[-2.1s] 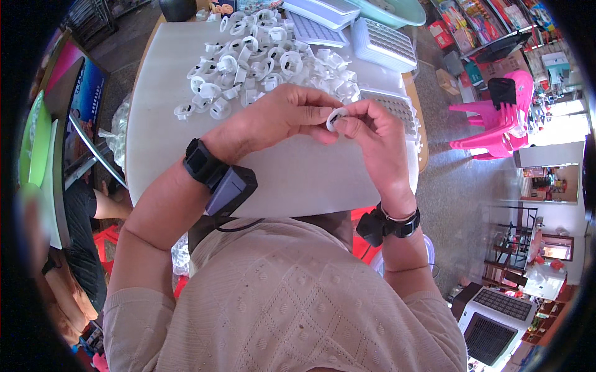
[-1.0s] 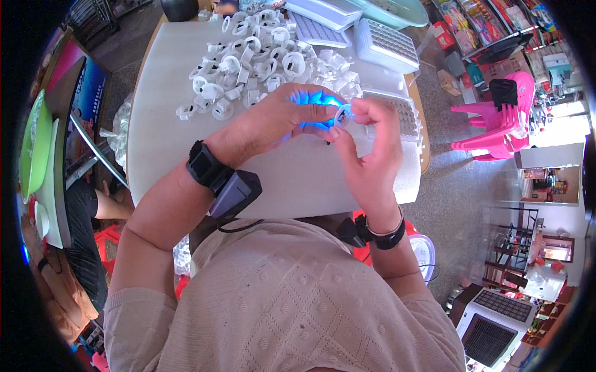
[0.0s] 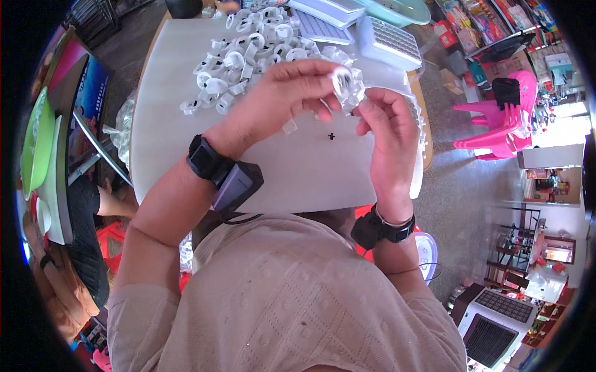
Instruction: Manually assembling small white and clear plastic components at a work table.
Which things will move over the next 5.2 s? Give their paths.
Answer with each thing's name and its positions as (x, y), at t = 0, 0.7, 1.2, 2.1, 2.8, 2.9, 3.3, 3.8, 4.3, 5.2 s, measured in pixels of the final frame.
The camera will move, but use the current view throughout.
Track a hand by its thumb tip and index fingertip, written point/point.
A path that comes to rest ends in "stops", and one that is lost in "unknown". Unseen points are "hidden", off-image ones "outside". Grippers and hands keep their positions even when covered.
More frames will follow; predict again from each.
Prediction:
white round plastic housing: (342, 82) (321, 56) (323, 57) (339, 84) (346, 97) (346, 97) (347, 95) (338, 101) hidden hidden
small clear plastic cover: hidden hidden (311, 136) hidden (349, 99) (348, 98) (348, 94) (339, 100) hidden hidden
left hand: (328, 78)/(344, 73) (302, 51)/(323, 58) (306, 52)/(325, 56) (325, 79)/(342, 73) (333, 93)/(348, 87) (336, 95)/(349, 88) (338, 99)/(345, 86) (329, 106)/(335, 94) (302, 47)/(310, 47) (303, 48)/(310, 53)
right hand: (368, 101)/(366, 97) (337, 125)/(338, 124) (335, 132)/(339, 130) (369, 116)/(372, 106) (359, 110)/(363, 103) (359, 109)/(361, 99) (354, 108)/(361, 99) (351, 106)/(355, 103) (400, 20)/(402, 5) (305, 99)/(303, 90)

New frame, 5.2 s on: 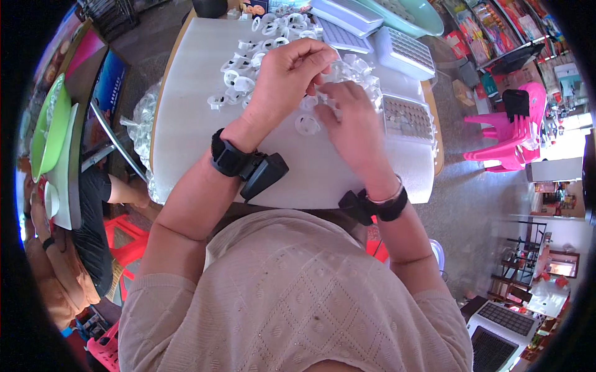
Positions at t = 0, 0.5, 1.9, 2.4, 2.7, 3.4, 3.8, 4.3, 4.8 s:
white round plastic housing: hidden (358, 92) (347, 89) (351, 89) (356, 98) (358, 107) (349, 89) (360, 104) (358, 104)
left hand: (328, 54)/(334, 60) (341, 77)/(346, 75) (337, 77)/(353, 79) (340, 77)/(355, 81) (346, 85)/(361, 89) (353, 93)/(366, 100) (342, 75)/(357, 80) (352, 92)/(364, 97) (352, 92)/(366, 99)
right hand: (328, 103)/(326, 94) (369, 103)/(353, 93) (418, 133)/(418, 130) (405, 126)/(404, 126) (374, 108)/(380, 105) (382, 109)/(385, 104) (405, 133)/(407, 127) (377, 121)/(383, 113) (369, 109)/(373, 103)

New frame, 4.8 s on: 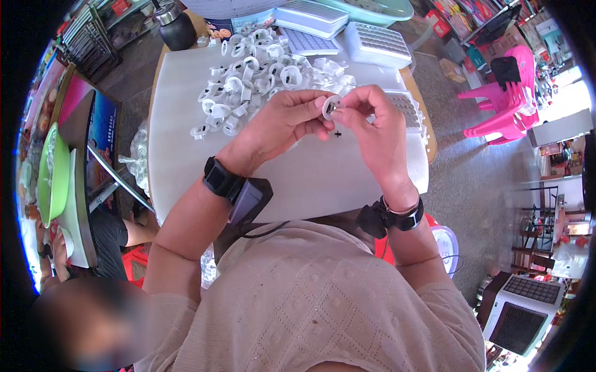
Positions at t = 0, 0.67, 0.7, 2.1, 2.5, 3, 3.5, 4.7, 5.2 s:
white round plastic housing: (332, 108) (334, 110) (333, 109) (330, 109) (332, 115) (326, 90) (299, 63) (306, 69) (303, 66)
left hand: (322, 97)/(339, 101) (325, 100)/(340, 107) (324, 99)/(340, 106) (324, 97)/(336, 102) (321, 98)/(338, 105) (314, 93)/(326, 83) (283, 66)/(294, 61) (291, 72)/(302, 68) (287, 71)/(299, 65)
right hand: (343, 111)/(346, 103) (344, 112)/(348, 97) (345, 111)/(350, 95) (332, 125)/(336, 99) (343, 112)/(347, 96) (352, 104)/(348, 102) (296, 145)/(294, 130) (338, 126)/(331, 116) (338, 278)/(335, 276)

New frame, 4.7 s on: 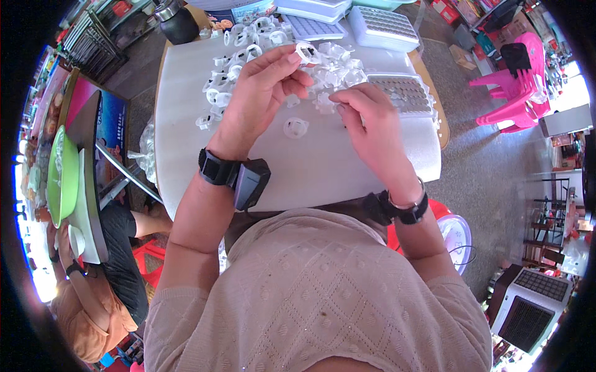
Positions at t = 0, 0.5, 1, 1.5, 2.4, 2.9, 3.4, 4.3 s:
white round plastic housing: (308, 53) (305, 50) (304, 49) (300, 49) (304, 54) (305, 53) (307, 54) (322, 71)
small clear plastic cover: hidden hidden hidden hidden (331, 115) (328, 138) (327, 137) (366, 131)
left hand: (292, 56)/(304, 52) (289, 56)/(301, 50) (288, 54)/(302, 50) (283, 52)/(299, 49) (290, 56)/(301, 52) (290, 57)/(302, 51) (290, 57)/(303, 52) (309, 73)/(321, 63)
right hand: (344, 109)/(336, 100) (336, 269)/(330, 266) (366, 325)/(377, 327) (362, 121)/(353, 114) (341, 106)/(336, 100) (350, 128)/(347, 120) (341, 143)/(336, 134) (371, 106)/(371, 99)

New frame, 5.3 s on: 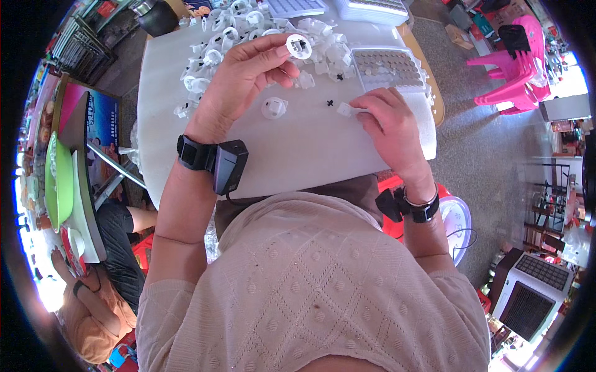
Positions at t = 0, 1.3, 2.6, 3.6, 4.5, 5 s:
white round plastic housing: (299, 46) (316, 67) (310, 64) hidden hidden hidden
small clear plastic cover: (346, 110) (318, 66) (312, 63) hidden hidden hidden
left hand: (282, 50)/(297, 40) (306, 69)/(319, 60) (306, 68)/(308, 58) (238, 21)/(252, 22) (276, 69)/(276, 47) (281, 52)/(284, 39)
right hand: (364, 113)/(360, 105) (329, 74)/(332, 62) (319, 71)/(323, 62) (298, 52)/(291, 40) (316, 46)/(314, 38) (305, 56)/(303, 44)

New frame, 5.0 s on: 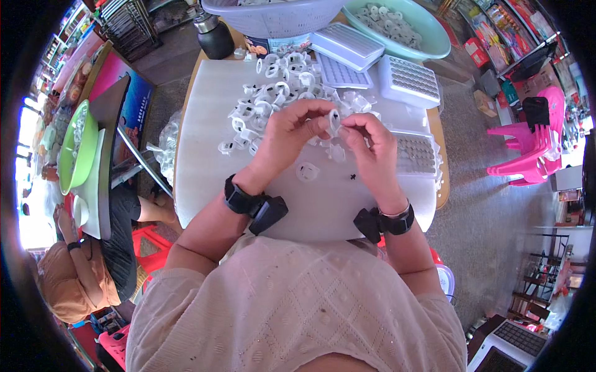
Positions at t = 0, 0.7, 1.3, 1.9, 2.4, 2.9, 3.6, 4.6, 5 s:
white round plastic housing: (334, 122) (332, 129) (347, 130) (333, 122) (322, 117) (328, 115) (339, 129) (340, 129) (331, 128)
left hand: (325, 124)/(330, 111) (320, 114)/(336, 109) (335, 132)/(347, 124) (318, 121)/(342, 114) (303, 113)/(335, 105) (307, 112)/(333, 100) (330, 129)/(341, 114) (325, 127)/(339, 116) (317, 125)/(332, 116)
right hand: (344, 134)/(345, 123) (354, 131)/(352, 120) (358, 129)/(357, 122) (351, 136)/(349, 132) (357, 133)/(354, 131) (356, 133)/(352, 130) (351, 133)/(351, 126) (348, 131)/(349, 125) (338, 136)/(346, 124)

